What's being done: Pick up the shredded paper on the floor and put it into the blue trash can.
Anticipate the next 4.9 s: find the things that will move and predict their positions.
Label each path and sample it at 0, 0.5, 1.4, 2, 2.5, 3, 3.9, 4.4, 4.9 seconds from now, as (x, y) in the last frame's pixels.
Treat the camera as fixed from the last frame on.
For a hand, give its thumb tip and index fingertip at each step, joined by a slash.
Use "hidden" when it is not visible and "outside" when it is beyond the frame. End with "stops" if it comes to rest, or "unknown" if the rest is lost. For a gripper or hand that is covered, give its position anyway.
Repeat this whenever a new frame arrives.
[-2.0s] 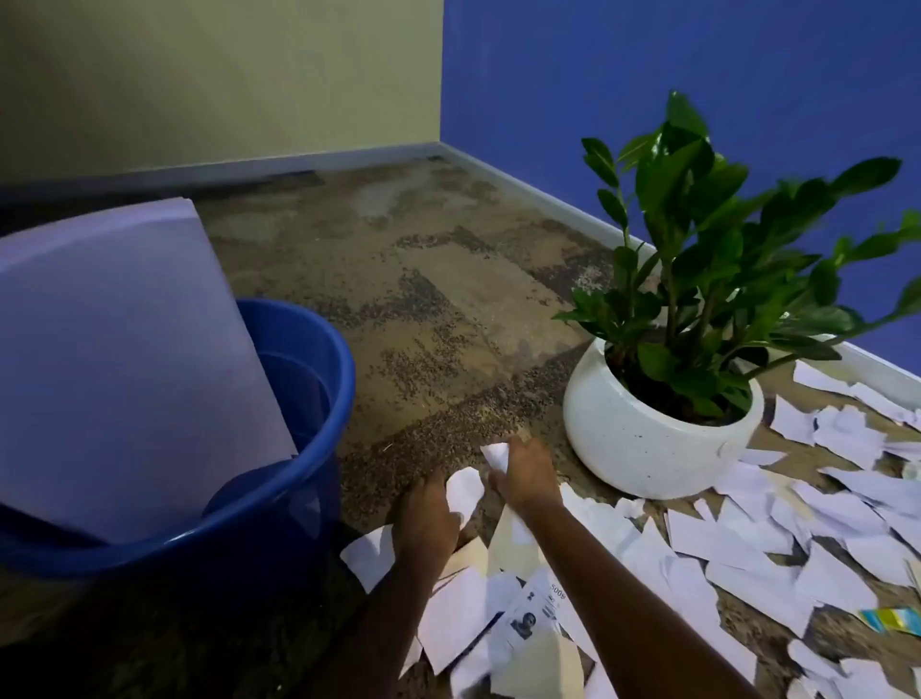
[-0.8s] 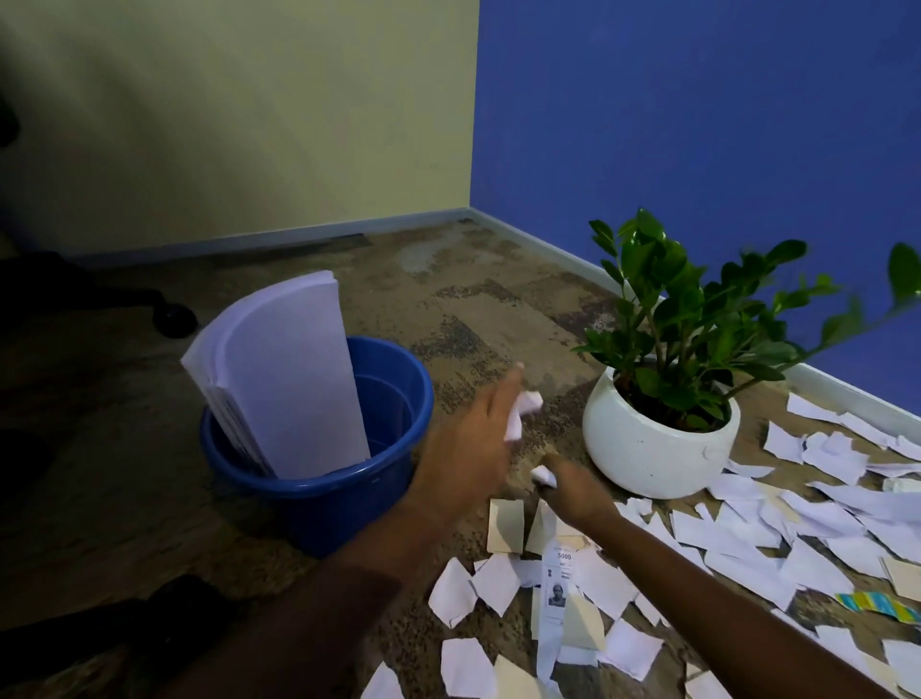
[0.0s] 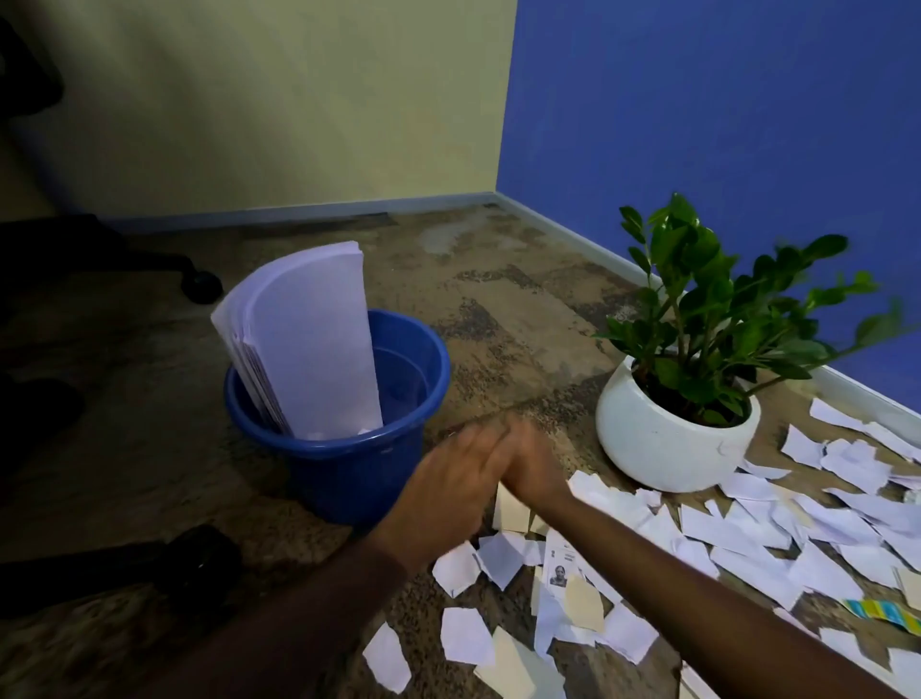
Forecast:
bunch of white paper scraps: (485, 562) (491, 557) (491, 486) (511, 314) hidden hidden hidden hidden hidden
paper strip with printed photo: (555, 581) (555, 581) (555, 581) (555, 581) (555, 581) (555, 581) (564, 617) (552, 560) (542, 558)
cream paper piece: (512, 667) (512, 667) (512, 667) (512, 667) (512, 667) (512, 667) (512, 667) (512, 667) (531, 678)
left hand: (477, 506)/(509, 448) (480, 567)/(462, 515) (499, 511)/(490, 507) (512, 335)/(506, 328) (431, 385)/(400, 316) (420, 673)/(463, 583) (407, 670)/(411, 641) (471, 601)/(478, 584) outside/(548, 628)
right hand: (483, 443)/(486, 424) (489, 569)/(494, 525) (508, 485)/(508, 495) (519, 327)/(526, 323) (430, 361)/(427, 341) (458, 634)/(455, 573) (559, 583)/(564, 576) (583, 540)/(571, 536) (538, 597)/(531, 516)

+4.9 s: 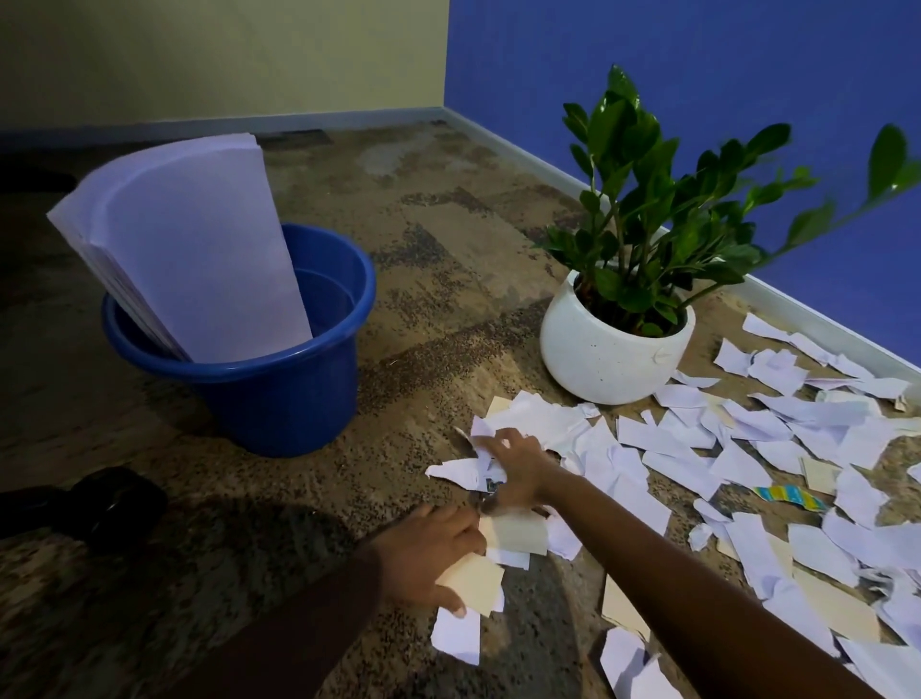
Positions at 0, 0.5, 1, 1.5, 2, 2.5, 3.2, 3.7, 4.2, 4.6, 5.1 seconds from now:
paper strip with printed photo: (481, 473) (479, 463) (346, 199) hidden hidden hidden hidden hidden hidden hidden hidden
cream paper piece: (472, 579) (459, 502) (307, 193) hidden hidden hidden hidden hidden hidden hidden hidden
bunch of white paper scraps: (458, 631) (458, 631) (458, 631) (458, 631) (467, 613) (469, 571) (482, 485) (479, 423) (229, 220) hidden hidden
bunch of cream and white scraps: (515, 532) (515, 532) (515, 532) (515, 532) (508, 526) (498, 500) (531, 479) (524, 376) (335, 221) hidden hidden
left hand: (470, 605)/(487, 535) (443, 506)/(463, 477) (300, 210)/(283, 177) (422, 395)/(423, 319) (470, 625)/(481, 530) (466, 540)/(466, 517) (467, 460)/(464, 446) (475, 400)/(471, 396) (253, 213)/(264, 222) (288, 285)/(283, 229) (546, 502)/(547, 473)
right hand: (478, 509)/(473, 435) (488, 465)/(481, 453) (360, 247)/(349, 263) (419, 347)/(419, 344) (508, 563)/(503, 480) (496, 525)/(509, 468) (525, 500)/(543, 469) (521, 386)/(534, 380) (339, 242)/(363, 217) (365, 295)/(370, 258) (583, 516)/(579, 503)

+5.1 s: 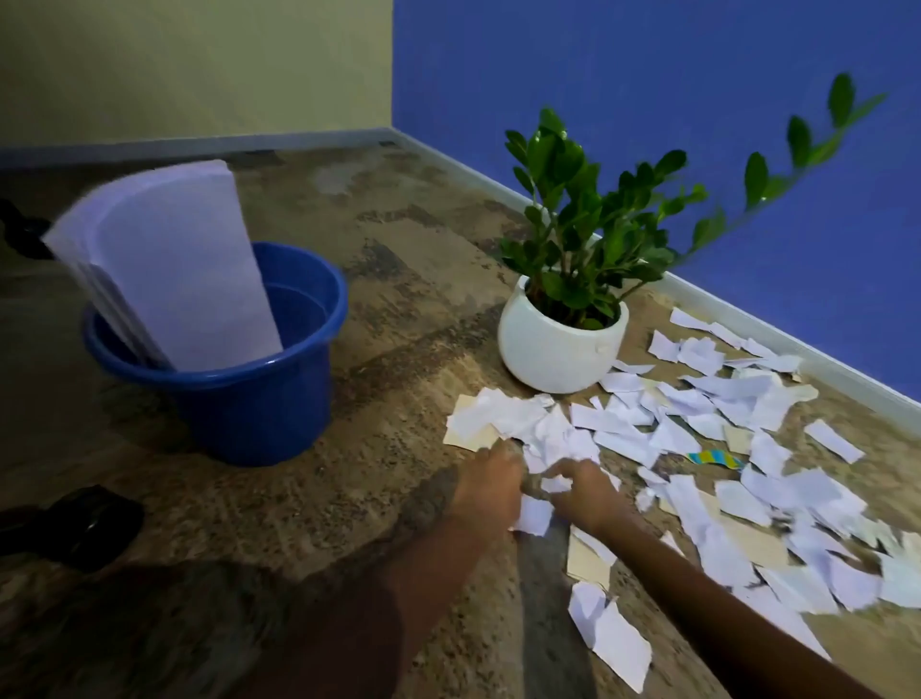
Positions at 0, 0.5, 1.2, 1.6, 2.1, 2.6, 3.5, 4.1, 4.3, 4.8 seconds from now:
bunch of white and cream scraps: (590, 562) (615, 566) (562, 508) (569, 482) (557, 469) (468, 296) hidden hidden hidden hidden
cream sheet with white scraps: (478, 419) (478, 419) (478, 419) (478, 419) (478, 419) (478, 419) (478, 419) (485, 420) (487, 421) (503, 430)
left hand: (516, 479)/(515, 456) (577, 588)/(566, 577) (538, 521)/(531, 470) (534, 493)/(514, 471) (520, 475)/(499, 458) (433, 288)/(418, 260) (391, 303)/(386, 267) (463, 420)/(450, 391) (473, 427)/(455, 393) (469, 431)/(466, 415)
right hand: (548, 491)/(545, 481) (627, 545)/(633, 526) (552, 540)/(557, 520) (584, 487)/(598, 455) (564, 472)/(583, 456) (471, 302)/(480, 290) (394, 283)/(379, 282) (497, 406)/(514, 391) (480, 418)/(516, 390) (510, 403)/(519, 396)

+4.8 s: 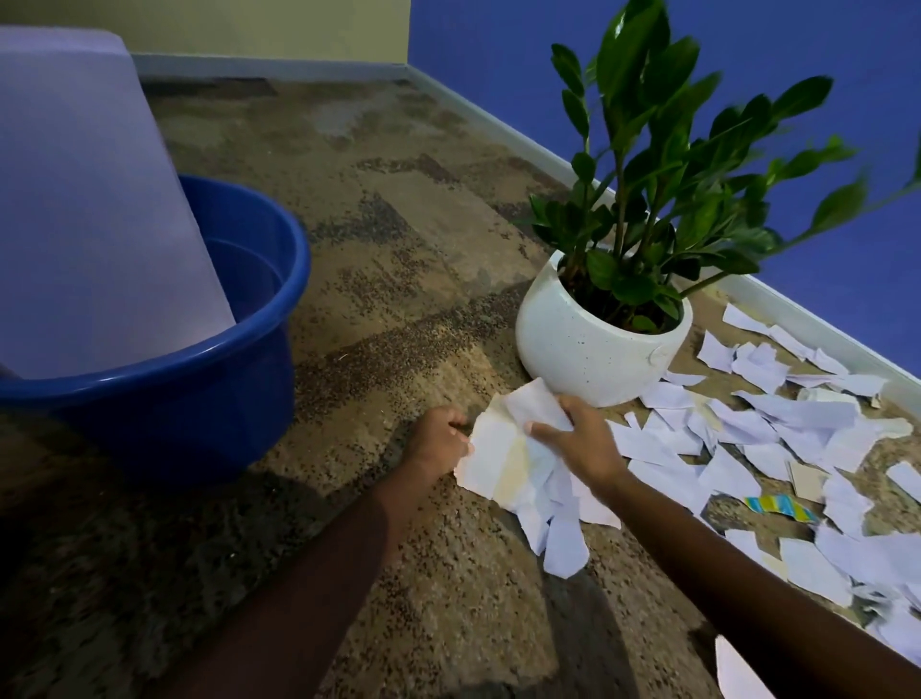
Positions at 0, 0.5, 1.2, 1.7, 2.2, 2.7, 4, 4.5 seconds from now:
cream sheet with white scraps: (511, 447) (573, 480) (553, 378) (201, 164) hidden hidden hidden hidden
bunch of white paper scraps: (561, 530) (561, 530) (561, 530) (561, 530) (561, 530) (561, 530) (563, 531) (563, 554)
left hand: (468, 448)/(465, 424) (542, 479)/(526, 465) (517, 383)/(501, 328) (68, 129)/(40, 102) (177, 251)/(114, 122) (391, 461)/(393, 417) (528, 559)/(541, 458) (531, 539)/(523, 498)
right hand: (524, 419)/(536, 407) (592, 480)/(618, 482) (580, 370)/(593, 356) (330, 179)/(351, 179) (266, 266)/(247, 206) (502, 409)/(495, 393) (545, 573)/(540, 455) (550, 552)/(552, 515)

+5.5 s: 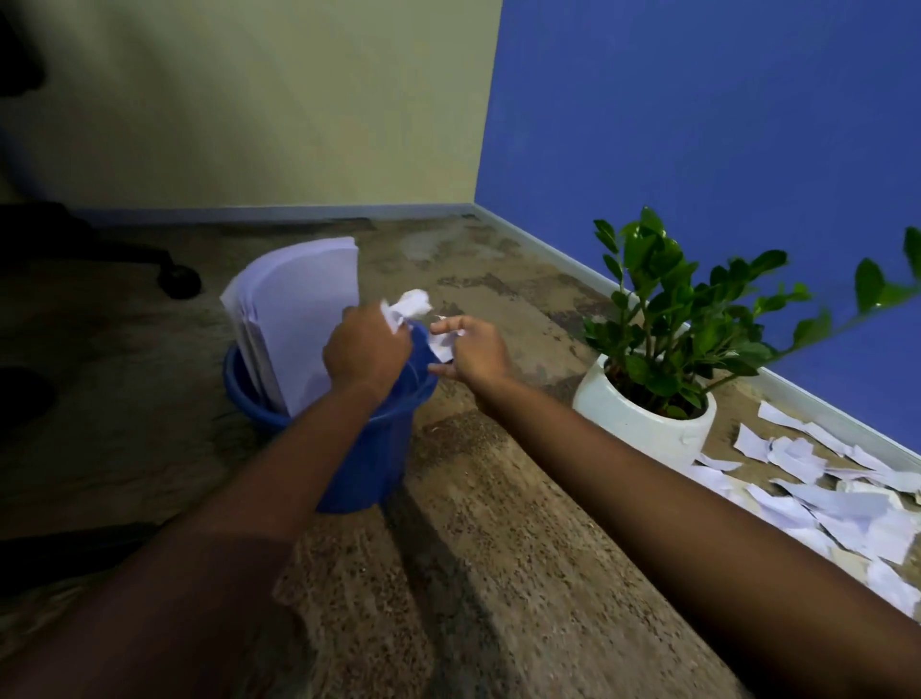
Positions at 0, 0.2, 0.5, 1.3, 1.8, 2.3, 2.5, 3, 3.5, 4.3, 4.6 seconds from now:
bunch of white paper scraps: (419, 317) (359, 342) (380, 354) hidden hidden hidden hidden hidden hidden hidden hidden
stack of white paper scraps: hidden hidden hidden outside outside outside outside (836, 667) (726, 619) (668, 563) (642, 483)
crumpled white paper scraps: hidden hidden hidden hidden hidden hidden hidden hidden (781, 624) (743, 588) (736, 519)
left hand: (400, 315)/(378, 316) (368, 368)/(325, 338) (371, 359)/(350, 319) (579, 444)/(574, 399) (764, 645)/(737, 592) (783, 681)/(770, 648) (807, 681)/(782, 674) (808, 623)/(786, 618) (714, 608)/(686, 589) (656, 550)/(623, 523) (630, 470)/(611, 446)
right hand: (454, 344)/(427, 340) (375, 358)/(374, 338) (380, 372)/(370, 334) (619, 457)/(604, 435) (796, 660)/(775, 612) outside outside (843, 621)/(817, 612) (788, 614)/(803, 586) (745, 602)/(734, 602) (727, 527)/(724, 515)

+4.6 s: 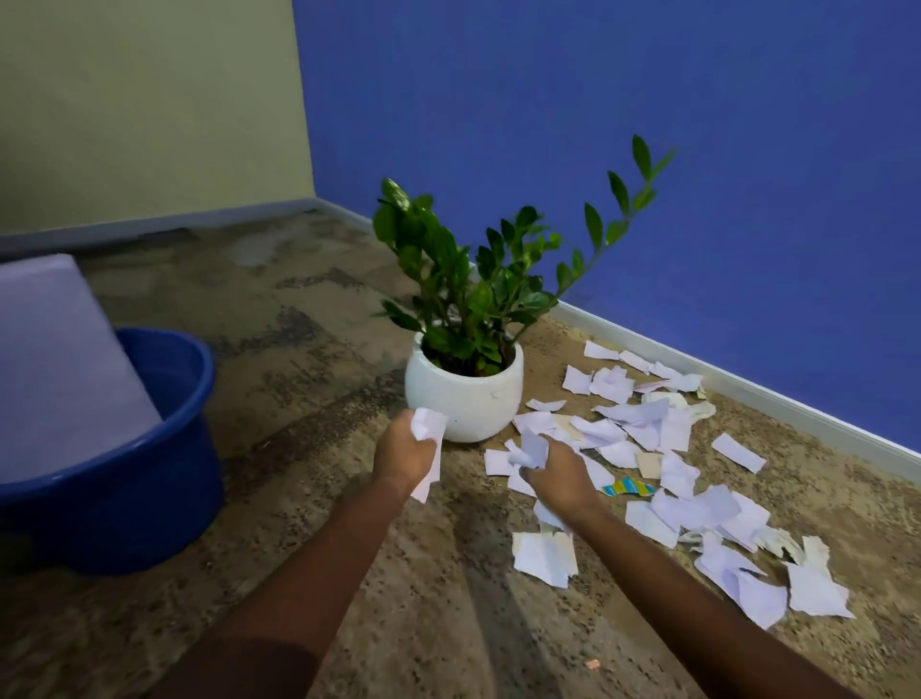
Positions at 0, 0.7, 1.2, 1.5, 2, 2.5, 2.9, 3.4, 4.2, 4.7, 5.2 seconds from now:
stack of white paper scraps: (427, 447) (53, 296) hidden hidden hidden hidden hidden hidden hidden hidden hidden
crumpled white paper scraps: (531, 454) (153, 304) hidden hidden hidden hidden hidden hidden hidden hidden hidden
stack of cream and white scraps: (544, 556) (544, 556) (544, 556) (544, 556) (544, 556) (544, 556) (550, 554) (538, 555) (499, 498) (445, 494) (429, 493)
white paper pieces: hidden hidden hidden hidden (517, 460) (517, 460) (517, 460) (517, 460) (517, 460) (505, 458) (494, 472)
left hand: (430, 436)/(418, 417) (86, 307)/(62, 295) (46, 372)/(11, 349) (100, 364)/(100, 328) (372, 475)/(386, 433) (510, 575)/(521, 536) (522, 544)/(530, 535) (489, 515)/(505, 519) (479, 466)/(520, 495) (444, 481)/(442, 487) (425, 483)/(421, 488)
right hand: (521, 463)/(524, 452) (111, 314)/(141, 298) (74, 392)/(122, 347) (161, 368)/(144, 349) (424, 451)/(414, 446) (565, 638)/(566, 627) (577, 617)/(575, 629) (541, 516)/(540, 514) (505, 501)/(498, 474) (496, 482)/(511, 436) (519, 489)/(510, 473)

